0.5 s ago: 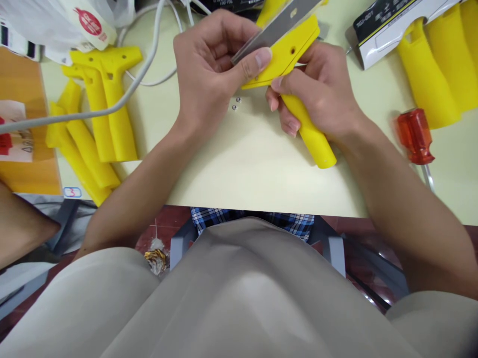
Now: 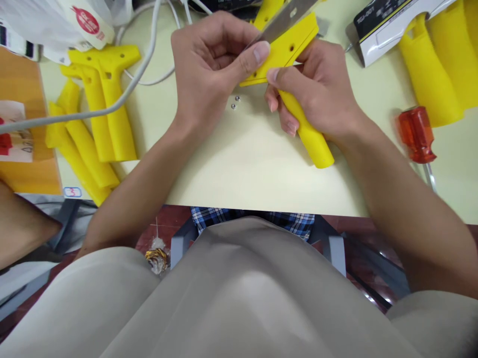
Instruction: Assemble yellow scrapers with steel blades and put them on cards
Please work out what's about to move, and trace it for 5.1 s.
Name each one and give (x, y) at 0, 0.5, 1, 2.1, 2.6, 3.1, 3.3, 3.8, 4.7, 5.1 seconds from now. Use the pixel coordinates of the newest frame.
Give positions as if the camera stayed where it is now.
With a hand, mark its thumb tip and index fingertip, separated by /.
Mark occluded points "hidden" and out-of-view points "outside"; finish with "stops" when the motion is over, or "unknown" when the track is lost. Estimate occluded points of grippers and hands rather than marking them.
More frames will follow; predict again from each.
steel scraper blade: (281, 21) (271, 22) (264, 19) (266, 21) (269, 23) (273, 16) (276, 14) (282, 20) (282, 25) (283, 26)
yellow clamp plate: (284, 50) (280, 47) (277, 41) (271, 45) (272, 40) (282, 35) (282, 34) (289, 38) (283, 45) (286, 42)
left hand: (258, 68)/(261, 47) (258, 70)/(256, 41) (250, 66)/(252, 29) (238, 48)/(246, 19) (267, 51)/(282, 18) (243, 30)/outside (247, 75)/(265, 12) (249, 75)/(258, 16) (259, 48)/(266, 31) (255, 70)/(270, 27)
right hand: (268, 75)/(272, 83) (271, 84)/(272, 73) (266, 64)/(270, 64) (264, 69)/(269, 68) (262, 60)/(269, 71) (272, 41)/(270, 75) (274, 35)/(270, 76) (271, 47)/(269, 76) (260, 60)/(264, 82) (263, 60)/(268, 79)

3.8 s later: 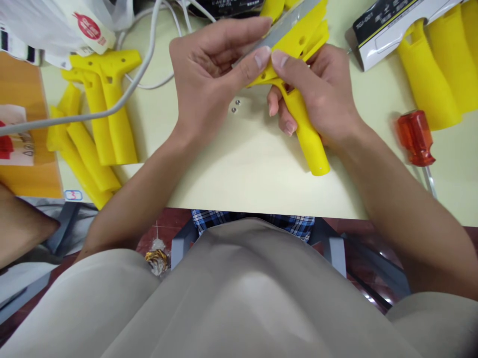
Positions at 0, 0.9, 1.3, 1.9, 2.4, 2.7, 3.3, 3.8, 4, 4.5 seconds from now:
steel scraper blade: (282, 28) (282, 33) (282, 34) (282, 31) (289, 18) (285, 22) hidden hidden hidden (286, 26)
yellow clamp plate: (289, 46) (282, 52) (285, 50) (295, 40) (298, 37) (298, 38) (285, 48) (286, 48) (285, 47) (283, 51)
left hand: (249, 81)/(258, 23) (259, 55)/(267, 38) (255, 76)/(270, 34) (261, 69)/(270, 33) (252, 27)/(257, 44) (255, 33)/(256, 44) (251, 93)/(274, 20) (264, 65)/(270, 35) (261, 78)/(268, 36) (258, 76)/(263, 33)
right hand: (271, 54)/(269, 83) (260, 67)/(264, 88) (263, 68)/(268, 86) (273, 51)/(274, 74) (281, 37)/(273, 66) (278, 41)/(278, 69) (262, 76)/(265, 87) (269, 44)/(268, 82) (262, 61)/(273, 82) (258, 75)/(271, 82)

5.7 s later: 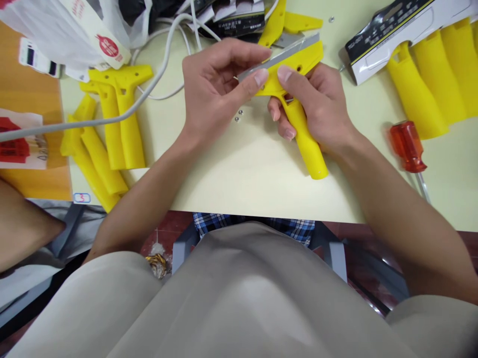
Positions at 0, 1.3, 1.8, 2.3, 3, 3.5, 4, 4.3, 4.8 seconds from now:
steel scraper blade: (279, 57) (281, 54) (278, 59) (276, 65) (283, 54) (285, 48) (285, 50) (280, 54) (277, 58)
yellow clamp plate: (285, 72) (286, 70) (285, 73) (278, 82) (286, 70) (287, 66) (287, 69) (283, 72) (282, 73)
left hand: (256, 94)/(265, 54) (262, 94)/(267, 54) (265, 92)/(272, 63) (260, 83)/(265, 60) (244, 34)/(257, 45) (258, 81)/(261, 52) (260, 82)/(268, 52) (265, 62)/(268, 47) (262, 68)/(269, 51)
right hand: (276, 56)/(274, 91) (300, 10)/(282, 84) (299, 10)/(280, 89) (280, 41)/(274, 93) (292, 41)/(284, 87) (279, 78)/(286, 78) (278, 65)/(280, 80) (275, 67)/(277, 86) (271, 65)/(274, 90)

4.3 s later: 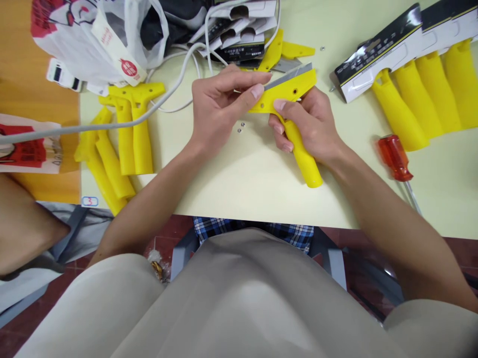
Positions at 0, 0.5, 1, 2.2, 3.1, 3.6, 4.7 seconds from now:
yellow scraper handle: (295, 139) (294, 141) (294, 141) (304, 124) (306, 125) (306, 124) (328, 106)
steel scraper blade: (278, 81) (276, 84) (276, 83) (300, 62) (298, 63) (297, 63) (346, 29)
yellow clamp plate: (281, 94) (280, 96) (279, 96) (300, 77) (299, 79) (298, 78) (341, 48)
left hand: (265, 86)/(268, 75) (263, 91)/(268, 77) (263, 89)/(266, 76) (259, 83)/(260, 82) (256, 130)/(248, 120) (254, 127)/(246, 121) (249, 129)/(244, 119)
right hand: (273, 92)/(275, 104) (270, 91)/(273, 108) (265, 97)/(272, 104) (291, 63)/(291, 91) (293, 74)/(296, 91) (293, 72)/(293, 92) (356, 3)/(332, 85)

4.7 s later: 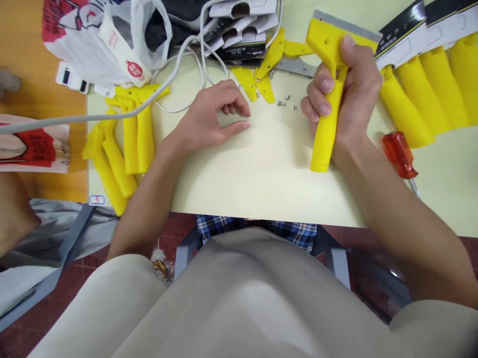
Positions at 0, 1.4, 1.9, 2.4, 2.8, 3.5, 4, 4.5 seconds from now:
yellow scraper handle: (330, 103) (310, 122) (309, 121) (306, 127) (300, 133) (292, 140) (295, 140) (297, 140)
steel scraper blade: (347, 27) (306, 58) (304, 58) (297, 65) (287, 73) (274, 84) stops
yellow clamp plate: (342, 46) (305, 73) (304, 73) (296, 79) (287, 86) (276, 95) stops
small silver screw: hidden hidden hidden (238, 77) (236, 74) (255, 103) (259, 112) (258, 111)
left hand: (251, 128)/(246, 118) (252, 112)/(246, 109) (242, 78)/(241, 83) (228, 76)/(238, 78) (234, 76)/(227, 60) (249, 111)/(256, 97) (260, 115)/(265, 114) (255, 119)/(263, 96)
right hand: (357, 1)/(333, 82) (296, 78)/(300, 86) (294, 82)/(296, 88) (288, 89)/(293, 96) (278, 94)/(282, 101) (261, 95)/(272, 115) (262, 100)/(269, 117) (265, 98)/(272, 115)

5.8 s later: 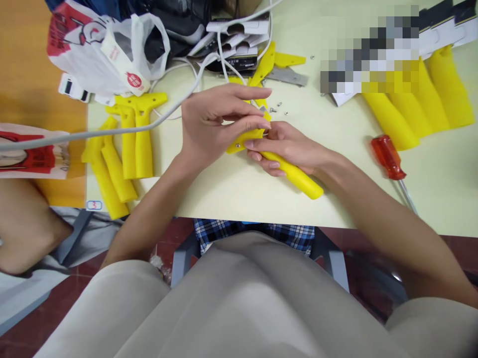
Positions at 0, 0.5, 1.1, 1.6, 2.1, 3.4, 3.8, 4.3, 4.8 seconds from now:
yellow scraper handle: (280, 164) (282, 165) (282, 163) (278, 157) (279, 158) (282, 163) (284, 163) (284, 162) (281, 153)
steel scraper blade: hidden (248, 115) (247, 119) (250, 118) (251, 118) (253, 116) (250, 119) (251, 117) (255, 105)
yellow clamp plate: (249, 137) (252, 137) (251, 132) (252, 127) (253, 127) (256, 128) (254, 127) (255, 126) (257, 115)
small silver screw: (239, 146) (240, 147) (239, 143) (241, 137) (241, 137) hidden hidden hidden hidden
small silver screw: hidden hidden hidden hidden hidden (261, 124) (264, 121) (267, 116) (270, 112)
left hand: (268, 115)/(267, 118) (255, 127)/(275, 120) (252, 131)/(260, 105) (248, 110)/(251, 108) (244, 123)/(254, 104) (248, 129)/(269, 128) (251, 137)/(268, 132) (252, 138)/(269, 128) (255, 123)/(263, 101)
right hand: (239, 146)/(254, 153) (239, 144)/(256, 151) (241, 142)/(257, 150) (240, 137)/(260, 142) (240, 136)/(259, 140) (241, 142)/(256, 144) (242, 141)/(260, 147) (241, 137)/(259, 147) (246, 125)/(263, 137)

